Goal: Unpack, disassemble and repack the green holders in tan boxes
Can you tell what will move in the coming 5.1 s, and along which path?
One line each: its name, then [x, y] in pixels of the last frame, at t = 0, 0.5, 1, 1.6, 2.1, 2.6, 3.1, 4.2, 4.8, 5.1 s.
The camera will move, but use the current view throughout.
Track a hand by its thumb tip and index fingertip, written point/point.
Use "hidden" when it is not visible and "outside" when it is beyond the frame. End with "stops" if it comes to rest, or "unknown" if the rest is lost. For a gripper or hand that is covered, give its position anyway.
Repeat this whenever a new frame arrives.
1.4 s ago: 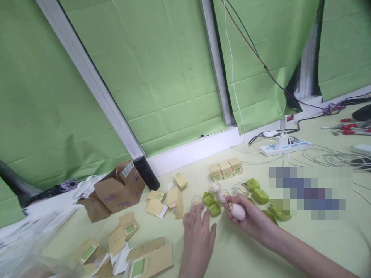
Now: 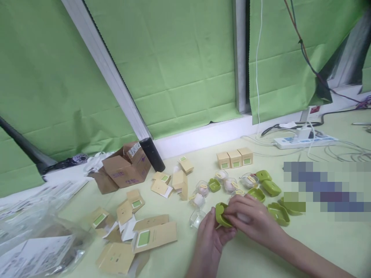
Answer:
green holder lid: [223, 215] [224, 215] [231, 217] [232, 227] [213, 204] [223, 215] [222, 220] hidden hidden [231, 230]
pinkish white egg-shaped insert: [244, 218] [244, 220] [247, 213] [247, 226] [238, 208] [233, 206] [227, 214] [229, 231] [226, 228] [227, 227]
small yellow hanging loop: hidden hidden hidden [229, 225] [212, 204] hidden hidden hidden hidden hidden
left hand: [219, 209]/[225, 210] [221, 212]/[227, 214] [231, 220]/[227, 227] [226, 224]/[215, 230] [206, 207]/[213, 201] [216, 209]/[230, 206] [216, 211]/[230, 214] [222, 219]/[236, 214] [220, 217]/[234, 212] [221, 215]/[231, 221]
right hand: [228, 215]/[224, 218] [229, 215]/[225, 220] [234, 215]/[235, 224] [235, 239]/[230, 219] [237, 208]/[232, 192] [234, 203]/[227, 191] [232, 224]/[220, 209] [233, 237]/[212, 223] [230, 239]/[210, 220] [230, 234]/[220, 226]

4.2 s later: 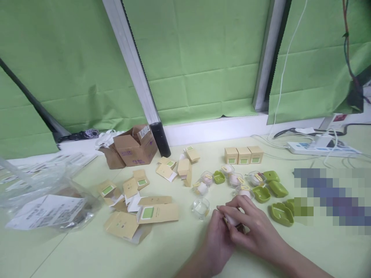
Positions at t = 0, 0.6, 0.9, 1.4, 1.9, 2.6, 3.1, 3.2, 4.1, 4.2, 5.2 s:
green holder lid: hidden hidden [235, 218] [252, 195] [230, 217] [228, 222] [238, 201] [239, 203] hidden hidden hidden
pinkish white egg-shaped insert: [232, 219] [229, 216] [231, 215] [242, 192] hidden hidden [234, 213] [240, 214] hidden hidden hidden
clear plastic holder cup: [200, 208] [200, 208] [200, 208] [203, 205] [223, 224] [231, 218] [236, 212] [238, 214] [249, 200] [251, 198] hidden
tan box with green label: [158, 212] [158, 212] [158, 212] [158, 212] [158, 212] [161, 212] [203, 190] [225, 185] [237, 208] [233, 207] [217, 196]
small yellow hanging loop: hidden hidden hidden hidden [230, 211] [228, 217] [241, 195] [241, 194] [255, 179] [252, 179] hidden
left hand: [227, 207]/[241, 205] [225, 205]/[239, 203] [226, 203]/[234, 210] [219, 208]/[210, 189] [234, 240]/[222, 202] [155, 229]/[163, 193] [199, 187]/[197, 185] [223, 193]/[217, 192] [247, 230]/[231, 195] [245, 229]/[228, 194] [214, 192]/[217, 183]
right hand: [234, 225]/[216, 209] [232, 226]/[215, 206] [233, 222]/[224, 212] [237, 199]/[231, 182] [230, 228]/[220, 211] [230, 235]/[220, 219] [236, 200]/[228, 193] [239, 199]/[229, 198] [249, 177]/[241, 176] [245, 180]/[240, 179] [232, 224]/[217, 216]

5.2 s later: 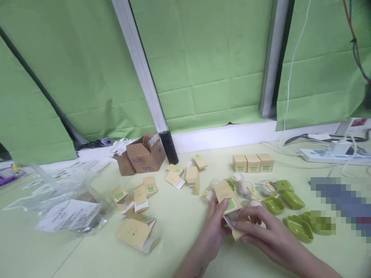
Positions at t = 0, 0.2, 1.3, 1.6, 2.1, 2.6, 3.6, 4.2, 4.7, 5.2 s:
green holder lid: [230, 185] [230, 185] [230, 185] [230, 185] [230, 185] [230, 185] [230, 185] [235, 184] [210, 196] [228, 207]
white egg-shaped insert: [209, 194] [209, 194] [209, 194] [209, 194] [209, 194] [209, 194] [246, 217] [242, 214] [244, 234] [244, 234]
clear plastic holder cup: [209, 195] [209, 195] [209, 195] [209, 195] [209, 195] [209, 195] [214, 199] [220, 205] stops
tan box with green label: [228, 205] [230, 206] [242, 214] [241, 218] [244, 218] [260, 195] [281, 162] stops
small yellow hanging loop: hidden hidden hidden hidden hidden hidden [251, 230] [256, 212] [259, 198] [255, 197]
left hand: [225, 200]/[227, 191] [224, 200]/[228, 194] [248, 240]/[234, 211] [247, 238]/[229, 207] [249, 244]/[231, 206] [216, 207]/[202, 190] [215, 209]/[213, 194] [238, 187]/[236, 187] [208, 190]/[212, 188] [217, 201]/[228, 201]
right hand: [245, 236]/[229, 226] [243, 240]/[225, 231] [244, 207]/[240, 199] [242, 207]/[238, 206] [247, 227]/[237, 204] unknown

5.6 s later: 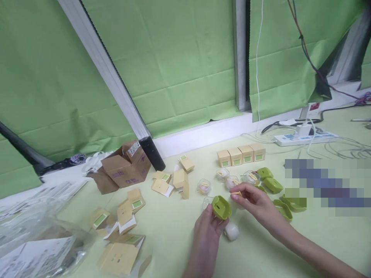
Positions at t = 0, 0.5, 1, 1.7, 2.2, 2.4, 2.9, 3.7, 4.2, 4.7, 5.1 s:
green holder lid: [221, 208] [227, 214] [227, 215] [225, 220] [237, 221] [239, 190] [235, 203] [239, 230] [240, 235] [224, 224] [231, 230]
white egg-shaped insert: [232, 231] [232, 231] [232, 231] [232, 231] [228, 224] [226, 222] [223, 216] [224, 228] [228, 229] [215, 222] [223, 227]
small yellow hanging loop: [235, 194] hidden hidden [229, 217] [235, 221] [238, 190] [241, 205] [246, 231] hidden hidden hidden
left hand: [210, 205]/[220, 202] [220, 211]/[228, 211] [219, 211]/[227, 211] [229, 221]/[225, 223] [236, 233]/[235, 221] [243, 250]/[243, 224] [227, 225]/[223, 210] [232, 234]/[218, 215] [231, 226]/[239, 223] [224, 221]/[223, 209] [229, 225]/[230, 215]
right hand: [231, 197]/[231, 196] [227, 213]/[226, 218] [228, 215]/[226, 220] [233, 223]/[226, 215] [236, 238]/[237, 211] [236, 204]/[235, 186] [237, 214]/[229, 194] [240, 237]/[220, 221] [238, 237]/[233, 231] [234, 229]/[221, 220] [239, 229]/[227, 230]

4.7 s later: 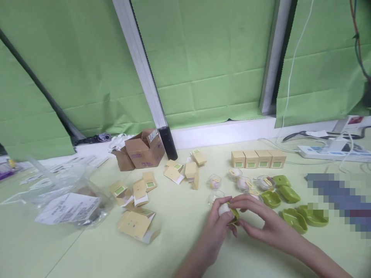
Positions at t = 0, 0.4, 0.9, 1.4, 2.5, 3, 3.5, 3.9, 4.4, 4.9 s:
green holder lid: [233, 215] [239, 223] [239, 225] [232, 218] [245, 198] [235, 213] [234, 218] [235, 214] [254, 193] [248, 194]
white egg-shaped insert: [225, 211] [232, 218] [232, 219] [230, 212] [236, 200] hidden hidden hidden [243, 196] [239, 198]
clear plastic holder cup: [214, 198] [214, 198] [214, 198] [214, 198] [214, 201] [227, 219] [229, 224] [230, 220] [242, 197] [238, 199]
tan box with green label: [191, 172] [191, 172] [191, 172] [191, 172] [191, 172] [191, 172] [190, 170] [189, 174] [216, 197] [217, 195]
small yellow hanging loop: hidden hidden hidden hidden [253, 202] [239, 209] [246, 203] [252, 197] [260, 189] [254, 189]
left hand: [234, 212]/[233, 202] [238, 218]/[239, 209] [243, 220]/[243, 211] [226, 205]/[229, 196] [224, 206]/[213, 191] [241, 232]/[226, 204] [207, 183]/[198, 171] [194, 179]/[182, 163] [208, 192]/[230, 205] [211, 199]/[219, 199]
right hand: [243, 222]/[232, 210] [248, 223]/[236, 221] [249, 225]/[240, 223] [240, 209]/[230, 205] [240, 206]/[234, 189] [235, 221]/[224, 204] [237, 231]/[222, 211] [236, 224]/[224, 204] [249, 199]/[245, 180] [245, 200]/[237, 183]

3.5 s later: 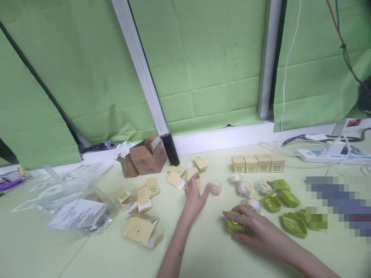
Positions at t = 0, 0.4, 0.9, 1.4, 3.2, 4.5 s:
green holder lid: [235, 222] [236, 219] [253, 198] [248, 199] hidden hidden
clear plastic holder cup: [232, 229] [233, 225] [243, 201] [239, 203] hidden hidden
tan box with green label: [192, 176] [193, 180] [220, 202] [220, 200] [234, 226] [222, 219]
small yellow hanging loop: [246, 207] [251, 201] [259, 193] [252, 194] hidden hidden
left hand: [208, 188]/[200, 177] [196, 184]/[184, 169] [210, 196]/[232, 210] [213, 204]/[221, 204] [227, 211]/[232, 204] [217, 207]/[223, 208]
right hand: [239, 235]/[223, 216] [237, 228]/[226, 209] [248, 203]/[244, 185] [244, 203]/[237, 188] unknown

